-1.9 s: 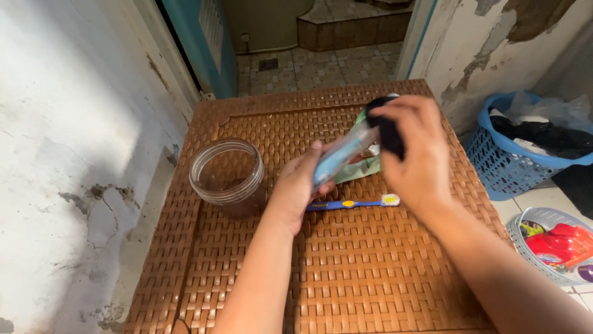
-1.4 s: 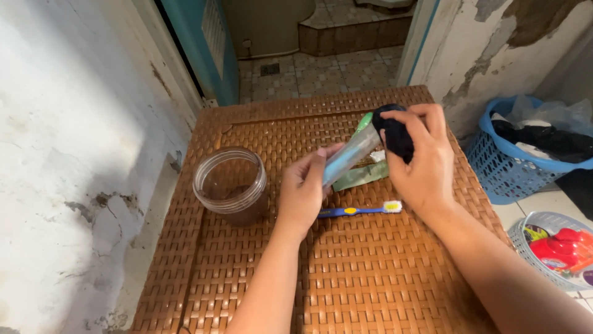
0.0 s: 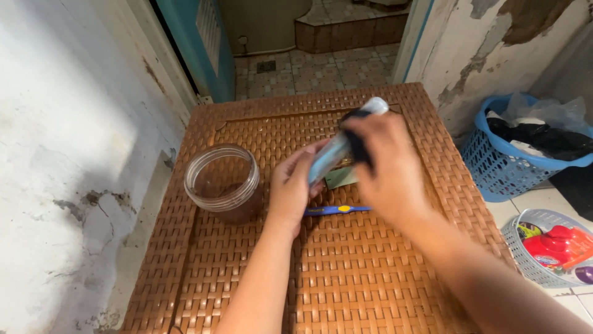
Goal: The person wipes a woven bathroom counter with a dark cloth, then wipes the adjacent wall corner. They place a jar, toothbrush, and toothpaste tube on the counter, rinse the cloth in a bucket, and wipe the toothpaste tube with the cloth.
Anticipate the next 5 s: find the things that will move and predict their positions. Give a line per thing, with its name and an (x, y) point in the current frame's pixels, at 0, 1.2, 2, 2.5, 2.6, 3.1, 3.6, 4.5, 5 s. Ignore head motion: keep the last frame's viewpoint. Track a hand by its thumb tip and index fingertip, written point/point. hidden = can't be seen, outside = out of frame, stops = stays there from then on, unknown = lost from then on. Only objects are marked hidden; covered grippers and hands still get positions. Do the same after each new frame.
dark cloth: (357, 137) (367, 139) (326, 163) (322, 161) (358, 142) (368, 139) (368, 140) (373, 140) (364, 134)
left hand: (311, 152)/(327, 146) (315, 157)/(327, 152) (304, 143)/(323, 148) (298, 145)/(317, 151) (303, 155)/(322, 155) (306, 154)/(325, 155) (303, 154)/(322, 157) (301, 149)/(318, 145) (317, 147)/(338, 168)
right hand: (366, 160)/(351, 119) (369, 148)/(361, 120) (342, 192)/(324, 159) (342, 187)/(321, 157) (365, 158)/(350, 123) (372, 152)/(361, 116) (371, 153)/(362, 120) (377, 150)/(368, 119) (371, 152)/(355, 119)

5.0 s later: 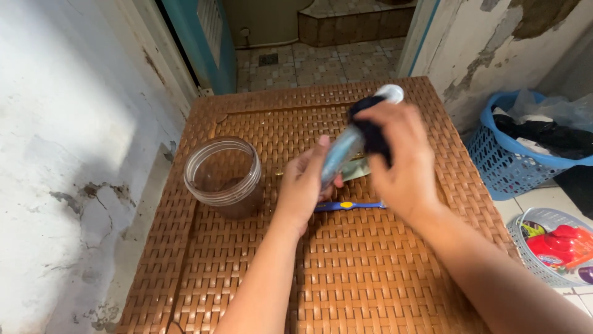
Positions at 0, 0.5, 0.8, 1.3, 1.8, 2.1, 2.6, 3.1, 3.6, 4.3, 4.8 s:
dark cloth: (372, 128) (348, 139) (387, 119) (386, 121) (385, 125) (352, 145) (377, 132) (386, 131) (368, 135) (365, 133) (400, 120)
left hand: (322, 141)/(343, 163) (314, 140)/(331, 166) (317, 143)/(339, 156) (317, 147)/(338, 159) (319, 148)/(338, 152) (312, 142)/(330, 162) (328, 149)/(335, 140) (324, 150)/(336, 135) (314, 148)/(330, 137) (307, 143)/(326, 135) (322, 147)/(340, 138)
right hand: (379, 147)/(363, 112) (361, 163)/(344, 139) (393, 141)/(378, 102) (395, 142)/(381, 105) (394, 143)/(379, 111) (372, 161)/(347, 132) (384, 145)/(366, 109) (393, 139)/(380, 110) (375, 154)/(365, 117) (379, 156)/(365, 122) (408, 137)/(399, 103)

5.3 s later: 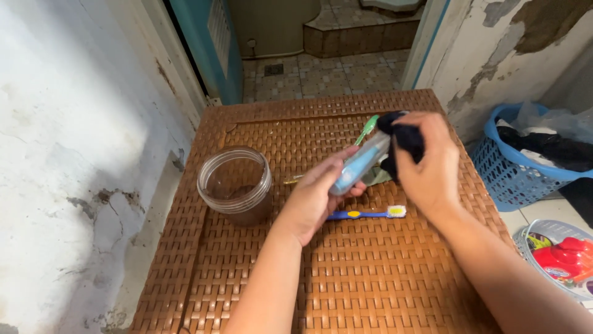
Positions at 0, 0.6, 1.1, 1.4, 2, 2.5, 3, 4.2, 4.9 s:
clear case with light blue toothbrush: (368, 155) (365, 145) (370, 139) (373, 146) (372, 141) (368, 149) (364, 143) (353, 137) (365, 145)
dark cloth: (403, 140) (352, 163) (356, 160) (373, 154) (366, 157) (380, 145) (380, 135) (335, 166) (398, 130)
left hand: (336, 166)/(354, 156) (349, 170)/(344, 146) (353, 177)/(336, 131) (357, 178)/(337, 120) (355, 169)/(332, 117) (339, 164)/(360, 154) (329, 158)/(352, 170) (318, 152)/(329, 177) (334, 157)/(351, 152)
right hand: (394, 138)/(392, 117) (368, 184)/(350, 156) (375, 181)/(357, 150) (384, 171)/(369, 139) (381, 176)/(366, 146) (390, 164)/(377, 132) (392, 164)/(376, 126) (356, 190)/(333, 165) (392, 140)/(393, 115)

